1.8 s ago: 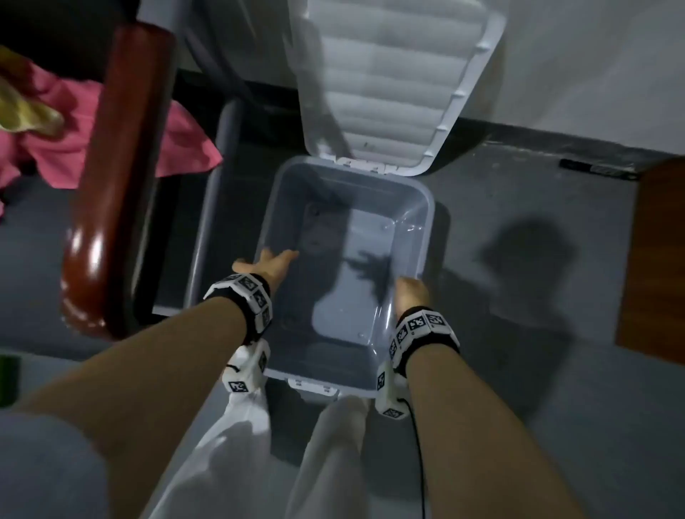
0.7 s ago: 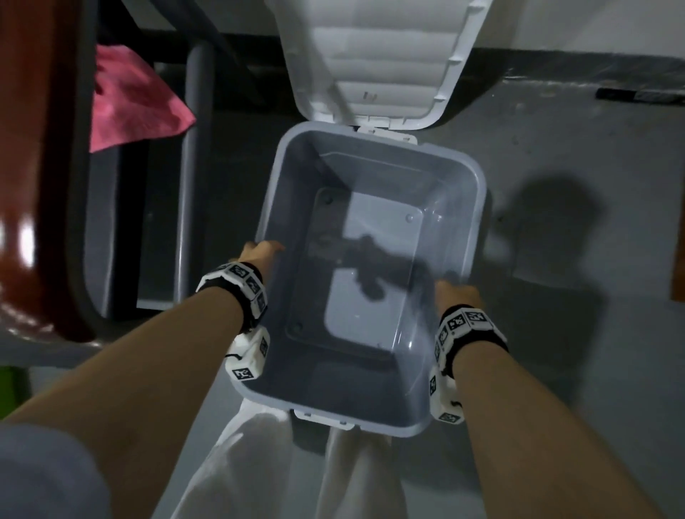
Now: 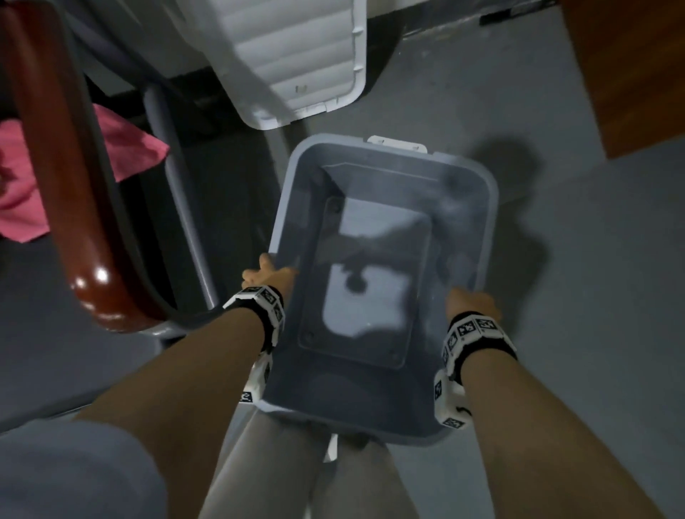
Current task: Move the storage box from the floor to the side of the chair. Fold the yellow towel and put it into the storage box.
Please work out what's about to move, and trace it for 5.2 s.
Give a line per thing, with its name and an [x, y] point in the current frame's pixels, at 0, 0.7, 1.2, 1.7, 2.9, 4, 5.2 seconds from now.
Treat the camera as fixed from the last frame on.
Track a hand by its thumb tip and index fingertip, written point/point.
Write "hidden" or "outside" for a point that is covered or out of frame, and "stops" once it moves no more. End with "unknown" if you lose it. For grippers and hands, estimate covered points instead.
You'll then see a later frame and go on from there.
grey plastic storage box: [372, 287] [330, 387] [297, 465] outside outside [175, 512] [57, 514]

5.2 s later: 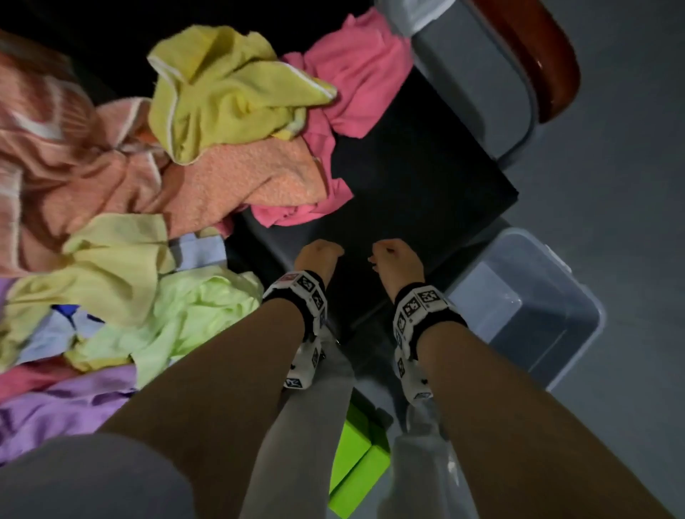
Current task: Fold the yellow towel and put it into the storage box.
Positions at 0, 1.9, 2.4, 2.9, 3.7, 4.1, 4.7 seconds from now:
yellow towel: [227, 91] [227, 91] [227, 91] [227, 91] [225, 33] [255, 56] [255, 96]
left hand: [341, 252]/[340, 252] [270, 203]/[275, 191] [263, 255]/[264, 246] [190, 178]/[183, 160] [215, 201]/[167, 175] [225, 204]/[224, 191] [173, 208]/[197, 194]
right hand: [369, 245]/[365, 249] [267, 212]/[257, 206] [281, 240]/[283, 233] [226, 164]/[239, 113] [232, 159]/[242, 163] [249, 200]/[260, 188] [285, 214]/[297, 188]

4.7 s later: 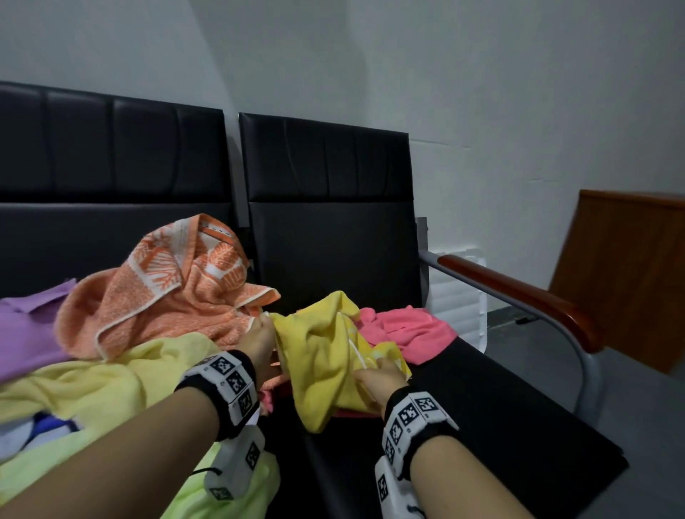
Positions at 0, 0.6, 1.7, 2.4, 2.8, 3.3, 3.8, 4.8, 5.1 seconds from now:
yellow towel: [326, 353] [327, 340] [347, 405] [336, 371] [314, 383] [332, 389] [326, 431] [316, 509] outside
left hand: [270, 309]/[287, 318] [271, 296]/[270, 300] [225, 227]/[212, 237] [183, 157]/[173, 154] [124, 111]/[132, 120] [72, 71]/[94, 97] [153, 158]/[162, 174] [196, 435]/[178, 463] [191, 466]/[167, 445]
right hand: [347, 374]/[360, 370] [400, 301]/[390, 325] [536, 257]/[537, 275] [540, 231]/[543, 221] [534, 201]/[551, 200] [595, 185]/[594, 194] [552, 221]/[554, 225] [458, 428]/[458, 434] [434, 438]/[437, 444]

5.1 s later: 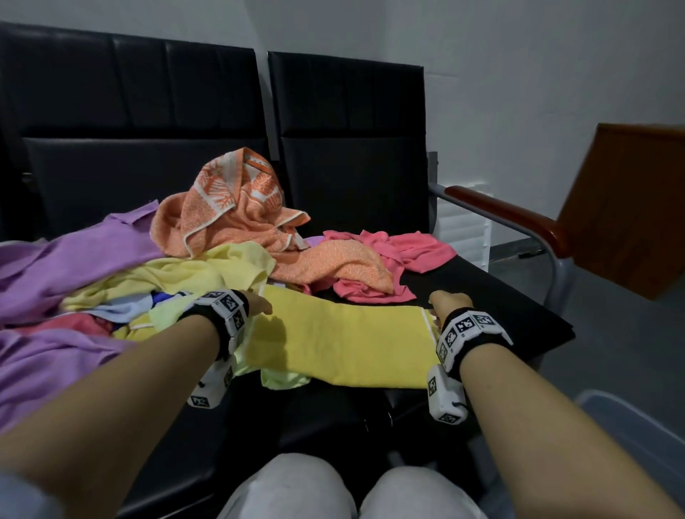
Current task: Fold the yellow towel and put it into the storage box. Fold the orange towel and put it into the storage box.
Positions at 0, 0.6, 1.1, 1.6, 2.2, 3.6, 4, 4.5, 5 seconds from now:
yellow towel: [342, 342] [367, 343] [404, 350] [398, 350] [392, 357] stops
orange towel with leaf border: [332, 264] [332, 264] [332, 264] [332, 264] [332, 264] [344, 241] [357, 236] [357, 274] [378, 249]
left hand: [269, 310]/[248, 303] [316, 284]/[299, 285] [414, 306]/[408, 303] [402, 309]/[404, 315] [347, 268]/[349, 280] [294, 266]/[289, 266] [316, 251]/[299, 246] [331, 216]/[326, 230] [375, 163]/[376, 173]
right hand: [427, 301]/[430, 308] [438, 324]/[444, 332] [449, 333]/[446, 335] [434, 310]/[433, 319] [376, 273]/[380, 275] [371, 197]/[367, 210] [410, 160]/[405, 175] [409, 239]/[409, 244] [387, 232]/[380, 256]

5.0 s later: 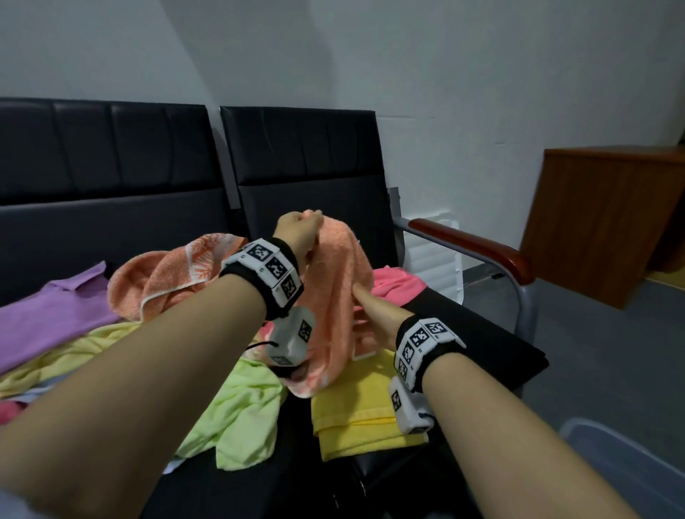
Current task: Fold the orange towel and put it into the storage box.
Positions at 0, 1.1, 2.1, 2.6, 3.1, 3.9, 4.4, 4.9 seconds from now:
orange towel with leaf border: [334, 300] [330, 322] [325, 315] [323, 313] [315, 305] [323, 341] [320, 333] [316, 283]
left hand: [322, 213]/[324, 223] [331, 283]/[331, 282] [305, 261]/[311, 269] [305, 254]/[307, 263] [229, 252]/[223, 242] [231, 287]/[231, 280] [227, 276]/[222, 275] [182, 168]/[184, 171]
right hand: [342, 281]/[340, 303] [355, 278]/[363, 274] [356, 271]/[367, 267] [359, 267]/[378, 270] [398, 259]/[413, 264] [417, 294]/[418, 283] [423, 286]/[423, 275] [448, 194]/[446, 197]

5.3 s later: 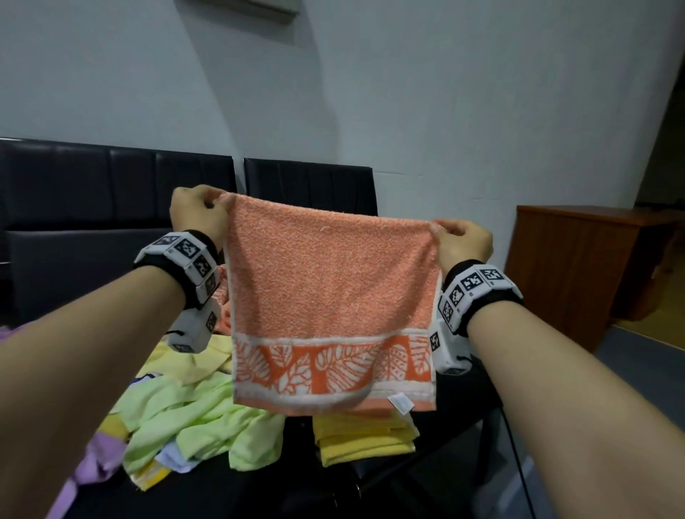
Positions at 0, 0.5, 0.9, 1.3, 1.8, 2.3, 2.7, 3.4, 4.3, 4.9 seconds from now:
orange towel with leaf border: [334, 308] [336, 301] [332, 313] [331, 333] [337, 321] [341, 353] [339, 382] [341, 410] [352, 404] [318, 412]
left hand: [227, 190]/[227, 192] [239, 207]/[239, 203] [245, 227]/[239, 220] [238, 210]/[236, 213] [235, 198]/[240, 200] [271, 264]/[272, 268] [265, 326]/[265, 330] [300, 362]/[303, 373] [339, 388]/[344, 395] [336, 356]/[327, 363]
right hand: [433, 226]/[435, 221] [438, 245]/[440, 228] [431, 237]/[436, 229] [441, 238]/[439, 240] [454, 239]/[450, 237] [433, 282]/[428, 282] [423, 330]/[423, 338] [414, 401]/[426, 407] [381, 362]/[387, 362] [330, 384]/[312, 364]

